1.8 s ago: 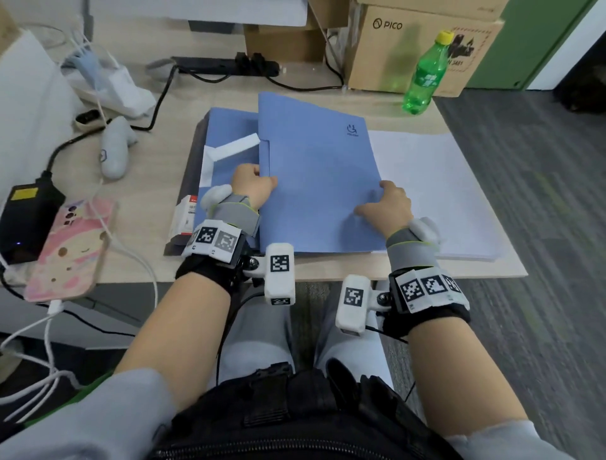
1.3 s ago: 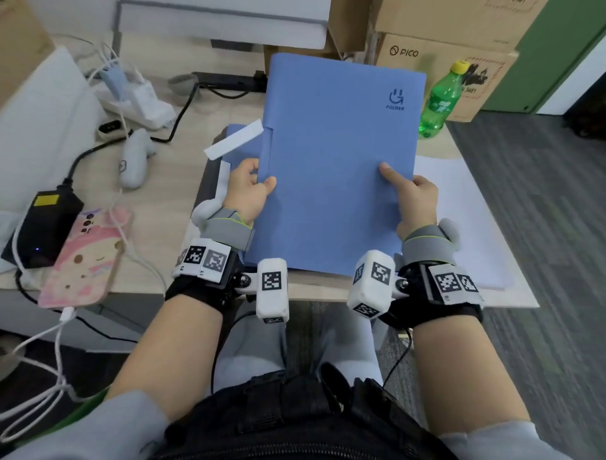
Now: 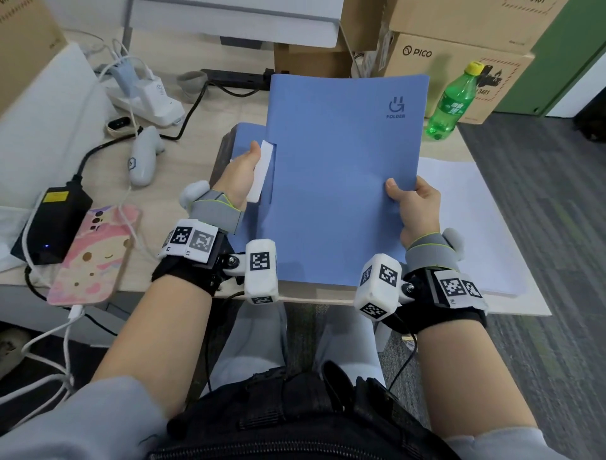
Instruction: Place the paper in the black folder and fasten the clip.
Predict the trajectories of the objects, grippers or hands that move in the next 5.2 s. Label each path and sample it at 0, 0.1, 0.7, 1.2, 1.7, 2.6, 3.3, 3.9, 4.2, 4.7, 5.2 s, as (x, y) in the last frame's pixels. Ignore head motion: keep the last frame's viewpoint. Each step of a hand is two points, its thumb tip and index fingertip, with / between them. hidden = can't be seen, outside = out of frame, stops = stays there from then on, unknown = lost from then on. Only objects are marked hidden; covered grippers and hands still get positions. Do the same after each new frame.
blue folder with white spine label: (339, 178) (340, 180) (302, 180) (288, 193) (296, 198) (304, 185) (279, 204) (310, 269) stops
translucent black folder with metal clips: (224, 156) (224, 156) (224, 156) (224, 156) (222, 165) (204, 70) outside (326, 53) (320, 109) (299, 197) (296, 196)
translucent black folder: hidden hidden hidden hidden hidden (99, 25) outside outside (188, 33) (217, 163) (278, 258)
left hand: (260, 140)/(275, 165) (261, 138)/(276, 160) (254, 180)/(254, 168) (236, 189)/(242, 186) (232, 194)/(218, 191) (201, 120)/(160, 103) (193, 77)/(155, 41) (252, 71)/(206, 21) (271, 118)/(243, 97) (262, 190)/(257, 188) (252, 193)/(245, 182)
right hand: (385, 182)/(388, 170) (387, 183)/(389, 171) (352, 177)/(354, 170) (329, 191)/(341, 196) (341, 202)/(346, 200) (346, 205)/(352, 201) (323, 197)/(333, 193) (359, 128)/(353, 136) (384, 167)/(386, 174) (356, 206)/(361, 216) (346, 216)/(359, 218)

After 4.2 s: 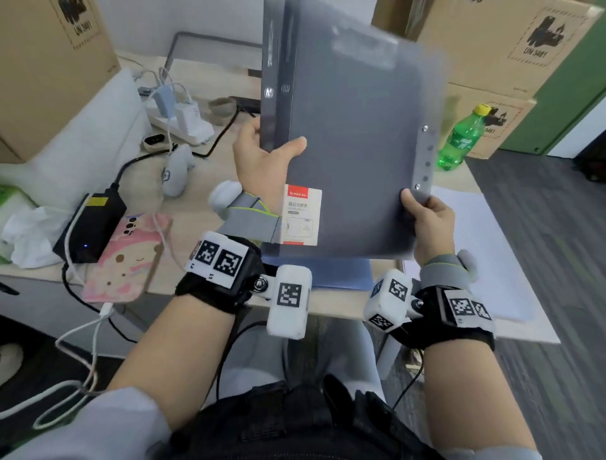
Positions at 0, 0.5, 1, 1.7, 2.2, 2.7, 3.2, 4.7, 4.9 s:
translucent black folder with metal clips: (350, 138) (322, 215) (320, 213) (343, 195) (325, 207) (328, 212) (373, 196) (352, 212) (321, 225)
translucent black folder: (271, 76) (258, 179) (306, 267) stops
left hand: (307, 143)/(283, 123) (287, 206)/(281, 204) (278, 209)/(271, 198) (311, 163)/(312, 171) (261, 179)/(278, 178) (254, 191)/(281, 194) (309, 216)/(324, 206) (326, 191)/(334, 210) (233, 130)/(277, 160)
right hand: (401, 192)/(403, 199) (371, 227)/(375, 236) (362, 235)/(374, 238) (377, 235)/(381, 248) (374, 243)/(387, 249) (390, 242)/(401, 251) (439, 226)/(439, 231) (354, 162)/(353, 150) (296, 167)/(295, 157)

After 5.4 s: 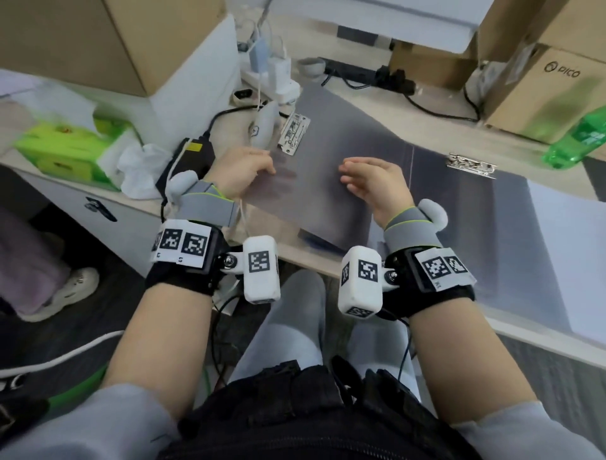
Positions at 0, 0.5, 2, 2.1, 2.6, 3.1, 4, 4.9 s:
translucent black folder with metal clips: (407, 204) (408, 206) (410, 206) (408, 209) (396, 215) stops
white paper sheets: hidden hidden hidden hidden hidden hidden (569, 250) (591, 246)
left hand: (275, 172)/(285, 167) (272, 170)/(270, 172) (279, 124)/(294, 139) (281, 135)/(291, 142) (375, 167)/(384, 158) (503, 241)/(516, 232) (513, 266)/(517, 249) (513, 265)/(519, 250)
right hand: (345, 166)/(344, 162) (339, 179)/(340, 175) (331, 175)/(340, 176) (332, 175)/(341, 177) (396, 186)/(397, 188) (561, 261)/(550, 247) (602, 306)/outside outside

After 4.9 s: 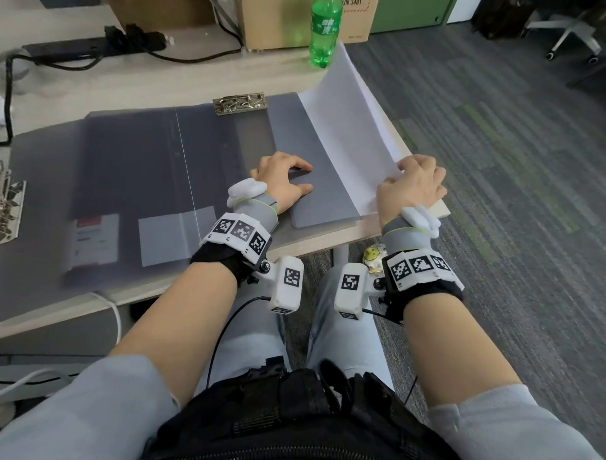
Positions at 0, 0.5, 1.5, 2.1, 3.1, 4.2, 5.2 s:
translucent black folder with metal clips: (185, 190) (185, 190) (185, 190) (185, 190) (185, 190) (205, 184) (189, 178)
white paper sheets: (355, 133) (336, 122) (186, 44) (51, 51) (91, 115) (86, 190) (82, 201)
left hand: (310, 183)/(311, 166) (310, 185)/(309, 166) (115, 64)/(138, 90) outside outside outside (19, 213)/outside
right hand: (393, 183)/(395, 167) (391, 149)/(381, 149) (301, 120)/(322, 137) (150, 109)/(160, 83) (142, 139)/(152, 135) (126, 185)/(146, 177) (38, 226)/(62, 160)

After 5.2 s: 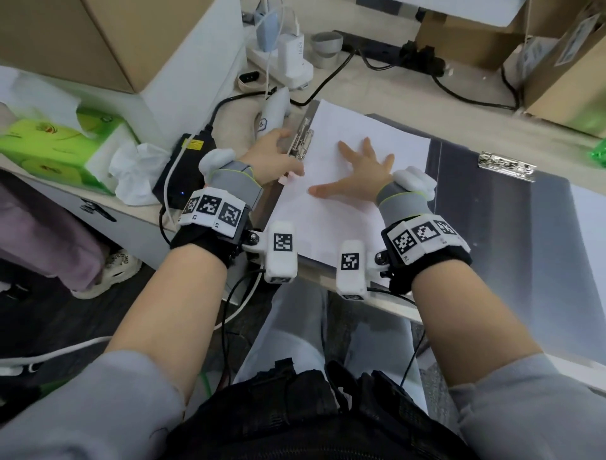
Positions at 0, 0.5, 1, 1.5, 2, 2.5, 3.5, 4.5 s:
translucent black folder with metal clips: (436, 213) (436, 212) (438, 213) (437, 213) (444, 213) (435, 222) (425, 229) (451, 222)
left hand: (305, 171)/(287, 132) (290, 120)/(304, 143) (290, 158)/(292, 152) (282, 182)/(289, 161) (294, 161)/(290, 142) (431, 178)/(432, 172) (480, 154)/(482, 154) (561, 147)/(550, 158)
right hand: (311, 188)/(344, 142) (305, 193)/(333, 147) (303, 192)/(333, 146) (302, 195)/(332, 147) (333, 180)/(346, 154) (458, 199)/(460, 194) (498, 194)/(528, 197) (497, 193)/(528, 197)

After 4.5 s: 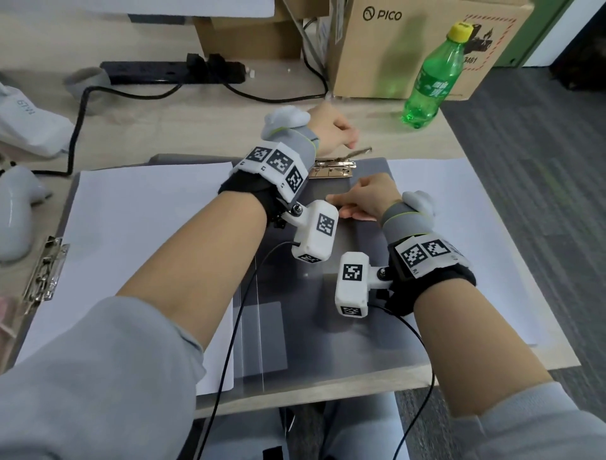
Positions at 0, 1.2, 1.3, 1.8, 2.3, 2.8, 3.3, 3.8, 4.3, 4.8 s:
translucent black folder with metal clips: (260, 270) outside stops
white paper sheets: (464, 228) (464, 228) (464, 228) (455, 240) (462, 244) (462, 223) (432, 128) (387, 130) (379, 130) (360, 148)
left hand: (357, 132)/(355, 144) (395, 273)/(410, 263) (406, 281)/(422, 269) (420, 288)/(426, 265) (418, 287)/(425, 263) (415, 289)/(422, 264) (376, 192)/(390, 204) (278, 191)/(281, 150) (258, 178)/(251, 155) (246, 131)/(243, 161)
right hand: (323, 197)/(351, 193) (465, 274)/(462, 256) (487, 289)/(502, 273) (496, 300)/(516, 288) (513, 302)/(509, 317) (555, 274)/(535, 268) outside (446, 253)/(453, 243) (481, 204)/(485, 199) (474, 159)/(485, 148)

